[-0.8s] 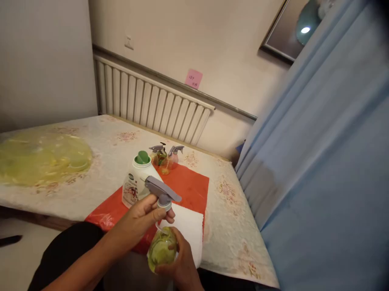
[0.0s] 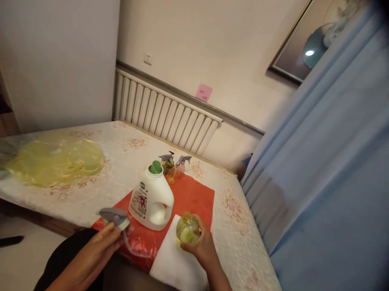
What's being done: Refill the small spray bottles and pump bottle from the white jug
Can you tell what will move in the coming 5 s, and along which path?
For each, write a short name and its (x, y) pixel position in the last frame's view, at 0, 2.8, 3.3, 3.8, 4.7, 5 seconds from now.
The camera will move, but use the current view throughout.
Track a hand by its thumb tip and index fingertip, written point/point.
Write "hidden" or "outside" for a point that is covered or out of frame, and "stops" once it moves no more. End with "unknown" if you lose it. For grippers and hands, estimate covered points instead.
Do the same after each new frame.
translucent yellow spray bottle: (188, 230) (169, 164) (168, 163) (166, 163) (179, 204) (177, 234)
gray trigger spray head with tube: (116, 217) (103, 236) (103, 236) (104, 236) (108, 217) (125, 187)
left hand: (124, 226)/(128, 219) (103, 242)/(112, 237) unknown
right hand: (183, 245)/(192, 215) (181, 168)/(171, 155) (179, 166)/(169, 153) (174, 162)/(167, 153) (180, 211)/(182, 191) (181, 251)/(181, 219)

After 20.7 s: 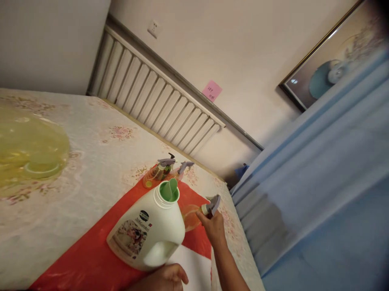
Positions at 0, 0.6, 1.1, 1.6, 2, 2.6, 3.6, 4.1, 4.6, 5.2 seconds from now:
white detergent jug with green spout: (149, 230) (149, 230) (149, 230) (149, 230) (149, 230) (149, 230) (149, 230) (149, 228) (141, 204) (213, 207)
translucent yellow spray bottle: (192, 217) (212, 258) (216, 273) (203, 284) outside (186, 288) (187, 290) outside outside (176, 261)
gray trigger spray head with tube: (213, 205) (243, 250) (248, 266) (237, 272) (212, 269) (258, 245) hidden hidden hidden (157, 241)
left hand: (185, 282)/(185, 281) (178, 259)/(187, 264) (180, 258)/(195, 268) outside/(190, 261) outside/(191, 267) outside/(188, 266) outside/(188, 269) outside/(187, 271) outside/(188, 272) (171, 290)/(180, 250)
right hand: (198, 210)/(201, 212) (224, 252)/(227, 254) (229, 269)/(233, 269) (217, 280)/(221, 275) (197, 289)/(201, 280) (242, 252)/(243, 251) (189, 236)/(188, 227) (167, 257)/(167, 247) (158, 221)/(162, 214) (241, 208)/(242, 213)

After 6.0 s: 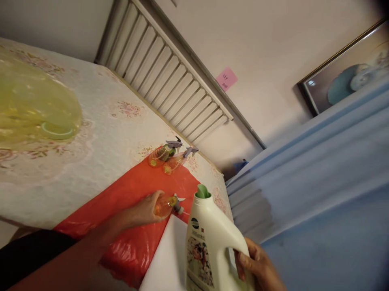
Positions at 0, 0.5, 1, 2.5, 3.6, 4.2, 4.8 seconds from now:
white detergent jug with green spout: (214, 249) (205, 254) (205, 253) (208, 252) stops
left hand: (166, 212)/(165, 198) (164, 209)/(172, 199) (166, 208)/(172, 203) stops
right hand: (240, 254)/(234, 257) (231, 249)/(224, 261) (224, 246)/(218, 250) (223, 238)/(221, 245) (223, 237)/(222, 243) stops

